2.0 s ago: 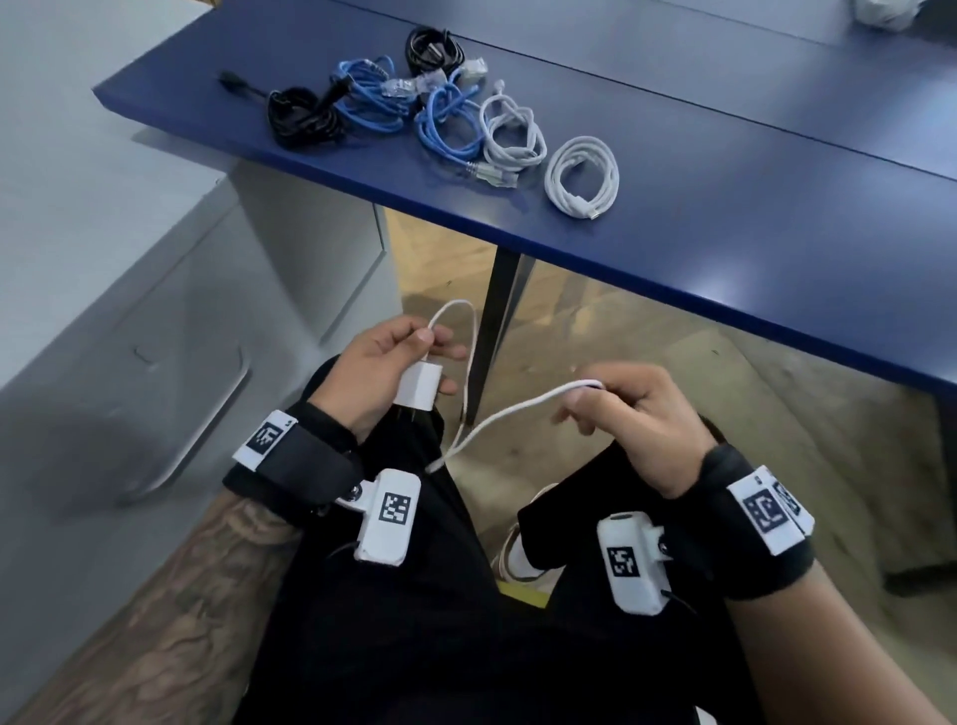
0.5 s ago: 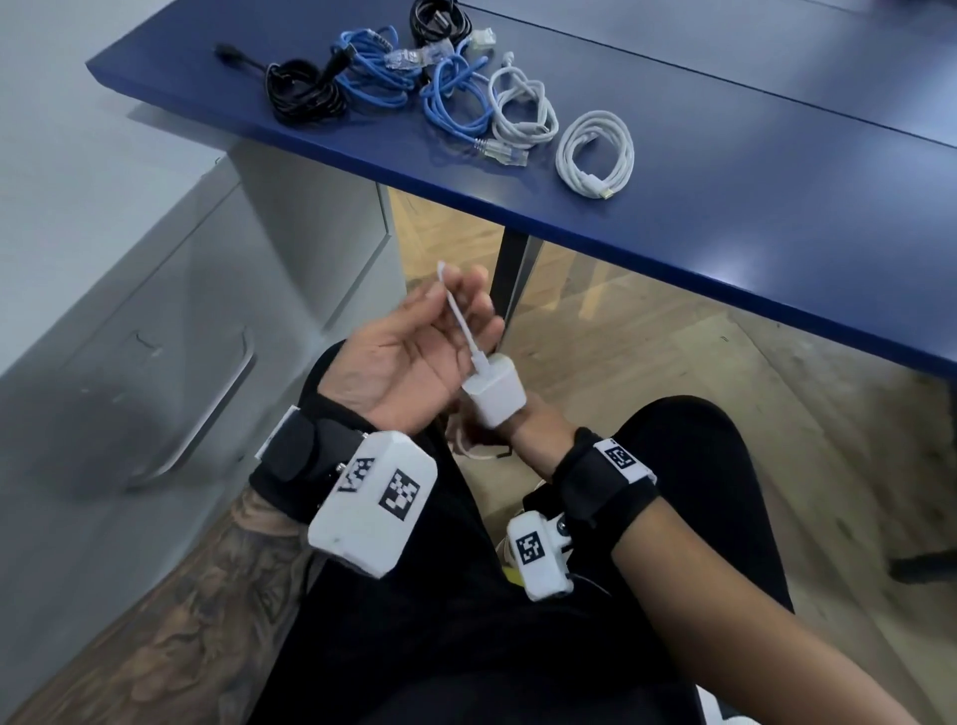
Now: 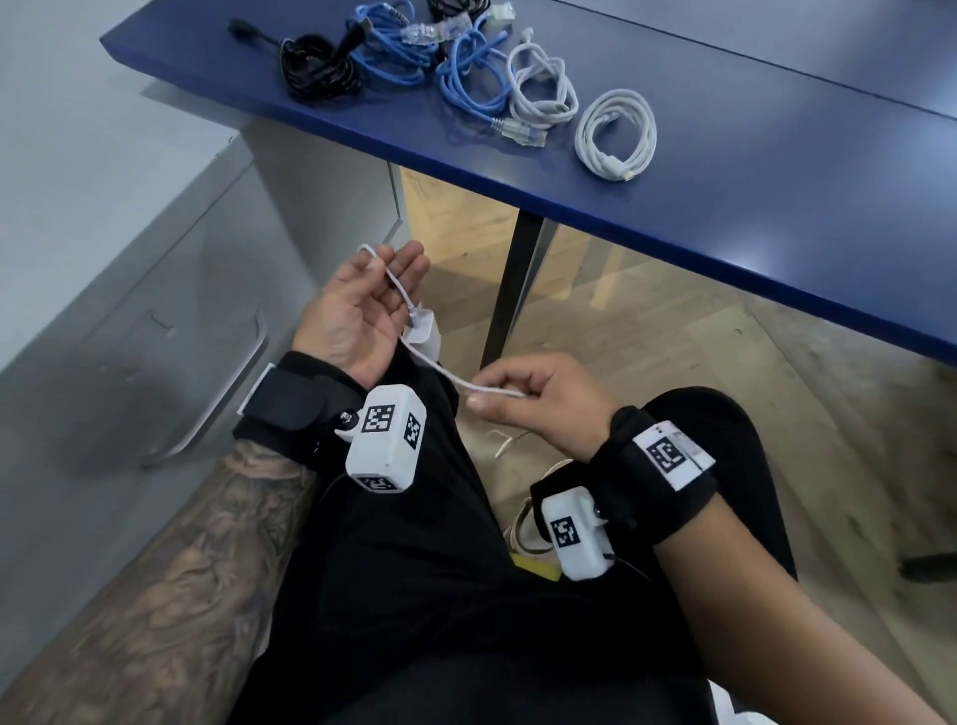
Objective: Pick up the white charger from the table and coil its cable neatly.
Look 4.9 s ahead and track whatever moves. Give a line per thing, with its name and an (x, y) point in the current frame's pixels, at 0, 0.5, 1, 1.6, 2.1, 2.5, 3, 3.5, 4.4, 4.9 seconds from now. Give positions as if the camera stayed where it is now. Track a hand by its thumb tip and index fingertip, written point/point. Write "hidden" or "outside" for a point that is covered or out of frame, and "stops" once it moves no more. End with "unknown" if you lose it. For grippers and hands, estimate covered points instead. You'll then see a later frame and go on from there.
white charger with cable: (420, 332) (486, 377) (512, 433) (482, 349) (510, 390) (499, 366) (458, 337) (504, 399) (486, 348) (512, 412)
left hand: (387, 263)/(393, 256) (462, 306)/(478, 302) (530, 351)/(558, 373) (419, 278)/(441, 270) (523, 330)/(547, 368) (469, 281)/(497, 274) (450, 285)/(472, 285) (507, 318)/(510, 353) (492, 311)/(510, 326) (512, 314)/(501, 361)
right hand: (470, 401)/(469, 403) (538, 323)/(537, 335) (566, 308)/(562, 311) (485, 418)/(475, 436) (560, 304)/(556, 319) (511, 368)/(492, 381) (512, 352)/(493, 341) (547, 311)/(537, 309) (532, 344)/(496, 329) (531, 333)/(513, 330)

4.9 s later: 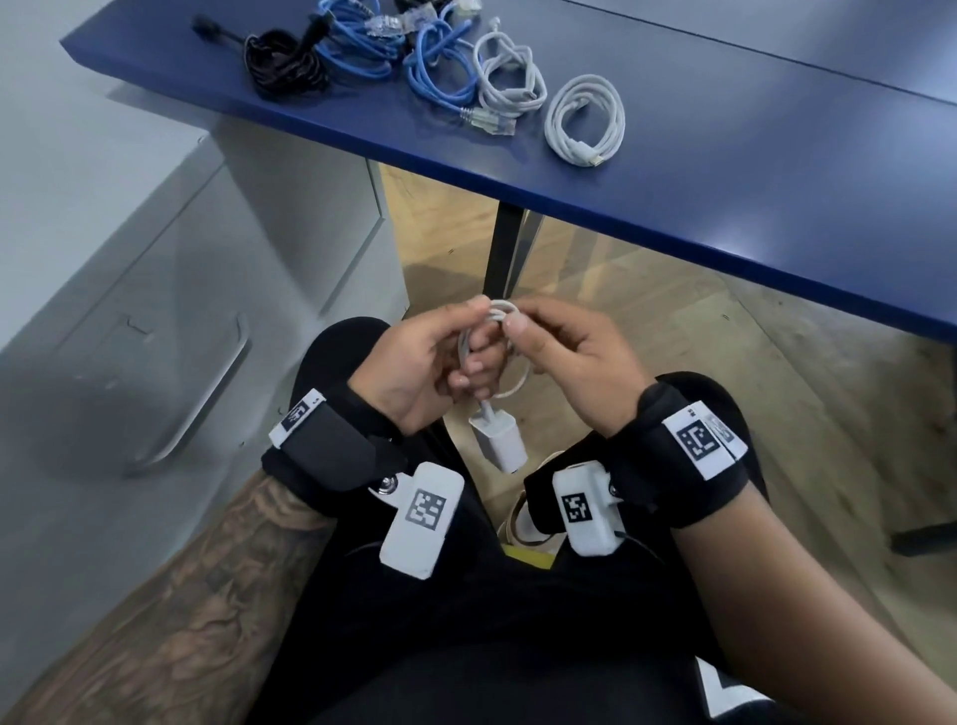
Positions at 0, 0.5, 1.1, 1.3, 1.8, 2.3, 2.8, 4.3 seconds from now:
white charger with cable: (492, 401) (471, 383) (469, 369) (472, 371) (474, 373) (482, 379) (477, 378) (499, 349)
left hand: (488, 303)/(478, 350) (476, 297)/(480, 349) (462, 286)/(461, 325) (473, 294)/(466, 334) (469, 294)/(473, 336) (493, 328)/(504, 330) (509, 336)/(500, 337) (516, 304)/(530, 322)
right hand: (508, 321)/(491, 319) (499, 336)/(485, 331) (508, 367)/(506, 355) (530, 336)/(518, 320) (501, 329)/(513, 275) (488, 305)/(495, 316) (503, 308)/(516, 299) (601, 216)/(590, 221)

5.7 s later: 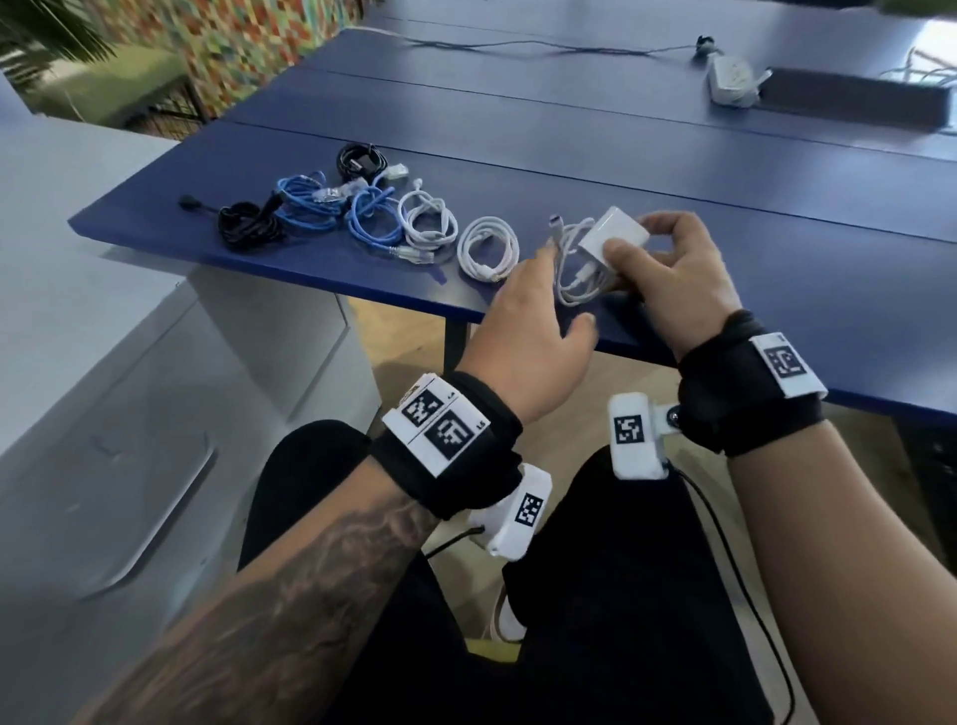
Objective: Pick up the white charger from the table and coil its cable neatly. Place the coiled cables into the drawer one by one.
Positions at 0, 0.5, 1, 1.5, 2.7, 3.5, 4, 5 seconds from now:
black coiled cable: (248, 223) (248, 223) (248, 223) (248, 223) (248, 223) (244, 226) (223, 282) (223, 508)
grey drawer with metal handle: (142, 478) (142, 478) (142, 478) (142, 478) (226, 541) (265, 572) stops
left hand: (588, 307)/(564, 247) (597, 308)/(589, 254) (523, 338)/(523, 295) (246, 459)/(226, 447) (208, 441)/(212, 456) (217, 245)/(224, 214) (231, 320)/(243, 297) (224, 401)/(231, 397)
right hand: (610, 239)/(632, 228) (614, 245)/(636, 213) (620, 251)/(638, 232) (289, 375)/(276, 352) (254, 418)/(228, 411) (296, 328)/(273, 296) (326, 330)/(304, 299) (317, 329)/(311, 312)

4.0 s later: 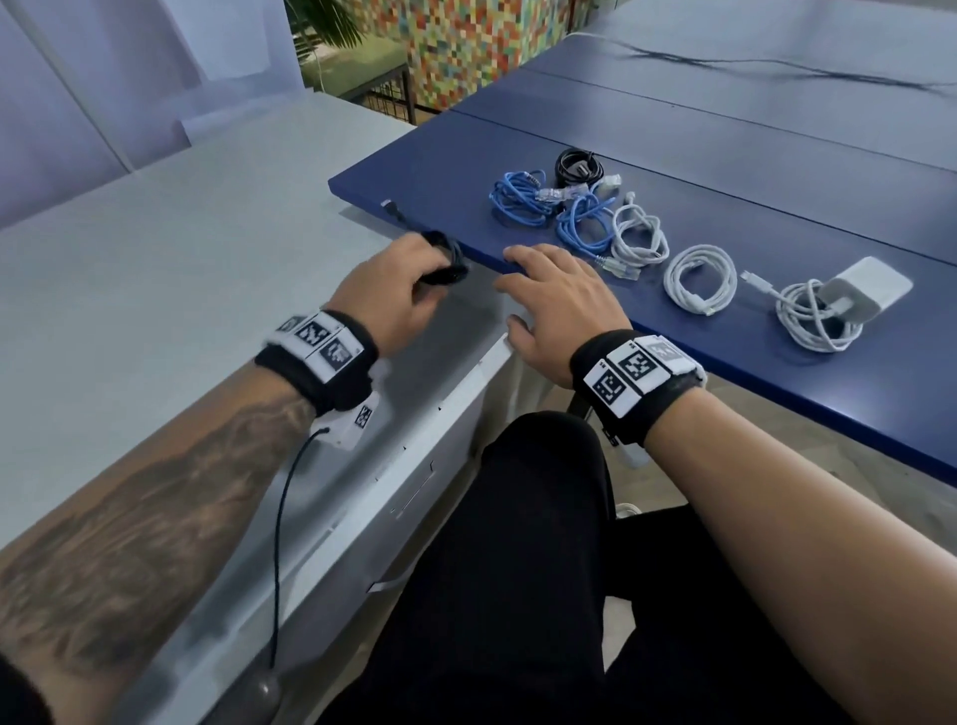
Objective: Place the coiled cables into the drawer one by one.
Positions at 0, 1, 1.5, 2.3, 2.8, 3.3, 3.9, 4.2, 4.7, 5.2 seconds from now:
black coiled cable: (443, 257) (378, 448) stops
blue coiled network cable: (522, 197) (522, 197) (530, 199) (378, 406) (353, 471) stops
blue coiled network cable: (585, 223) (585, 223) (585, 223) (585, 223) (585, 223) (585, 223) (570, 246) (503, 266) (411, 383) (421, 413)
left hand: (439, 291)/(451, 273) (402, 358)/(408, 356) (503, 225)/(528, 186) (368, 428)/(378, 415) (347, 488)/(347, 489) (491, 249)/(498, 241) (561, 291)/(554, 266) (496, 307)/(488, 298) (407, 407)/(407, 401) (410, 418)/(410, 416)
right hand: (516, 320)/(503, 287) (511, 317)/(505, 300) (523, 304)/(515, 297) (522, 306)/(515, 305) (518, 306)/(514, 304) (554, 310)/(548, 305) (590, 286)/(600, 265) (549, 303)/(565, 281) (538, 321)/(553, 285) (534, 326)/(551, 287)

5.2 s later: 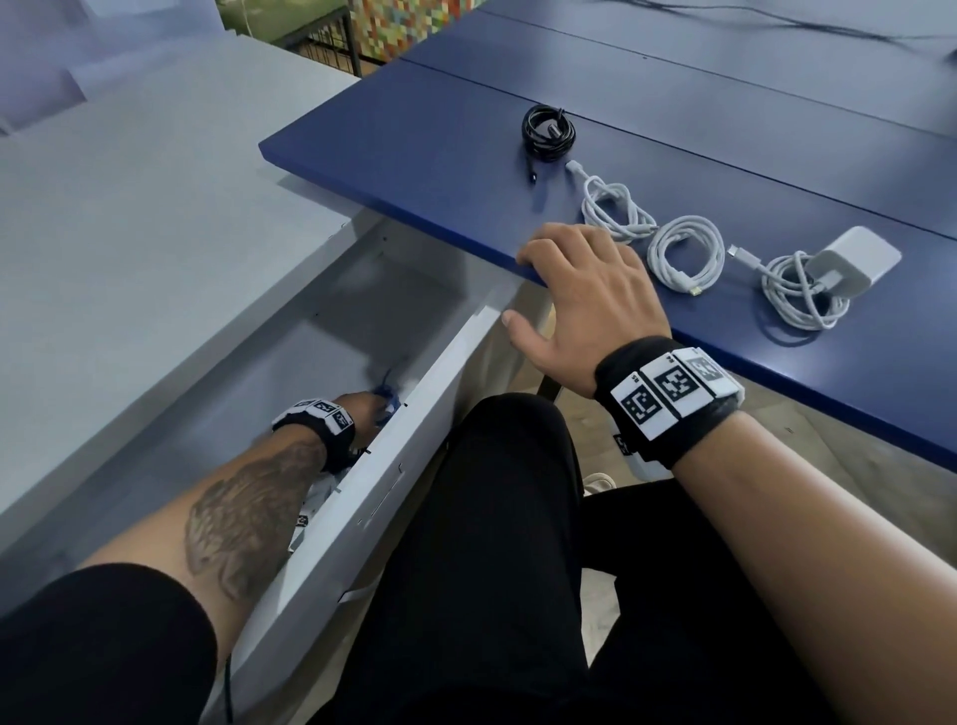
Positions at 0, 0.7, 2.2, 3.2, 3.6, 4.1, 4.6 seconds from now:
loosely coiled white cable: (616, 208) (604, 202) (356, 376) (354, 385) stops
small black coiled cable: (547, 132) (547, 132) (547, 132) (547, 132) (547, 132) (533, 158) (388, 286)
left hand: (376, 408)/(375, 406) (419, 261)/(428, 260) (352, 390)/(358, 375) (392, 304)/(394, 302) (491, 171)/(522, 133) (505, 172)/(525, 148) (365, 312)/(381, 291)
right hand: (509, 313)/(525, 267) (539, 260)/(556, 256) (481, 298)/(499, 271) (501, 287)/(512, 256) (536, 286)/(538, 245) stops

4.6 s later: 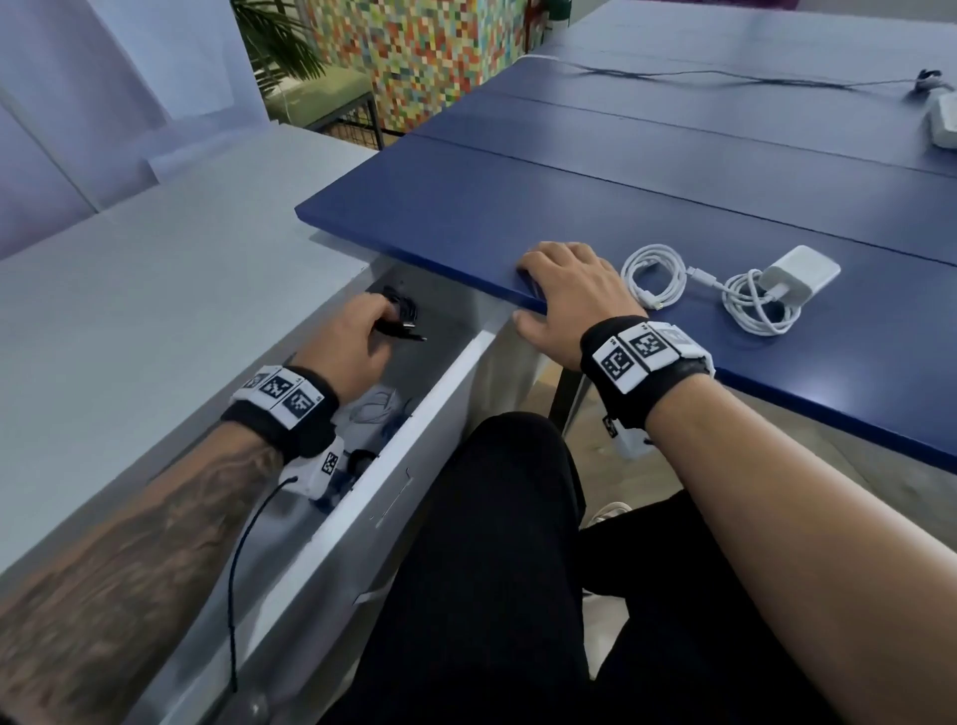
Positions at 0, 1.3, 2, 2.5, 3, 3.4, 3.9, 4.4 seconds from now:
white charger with cable: (776, 292) (776, 292) (776, 292) (776, 292) (776, 292) (776, 292) (754, 283) (579, 299)
small black coiled cable: (396, 314) (305, 462) stops
round coiled white cable: (653, 277) (653, 277) (511, 306) (422, 320) (371, 412) (373, 408) (376, 404) hidden
left hand: (379, 339)/(393, 321) (348, 397)/(353, 389) (502, 326)/(521, 299) (411, 346)/(401, 334) (355, 444)/(362, 429) (359, 434)/(366, 428) (422, 319)/(428, 320) (514, 275)/(506, 315)
right hand: (522, 312)/(523, 274) (519, 314)/(524, 280) (539, 323)/(529, 317) (506, 296)/(503, 274) (503, 302)/(522, 278) (506, 301)/(521, 278) (719, 288)/(769, 239) (563, 334)/(573, 260)

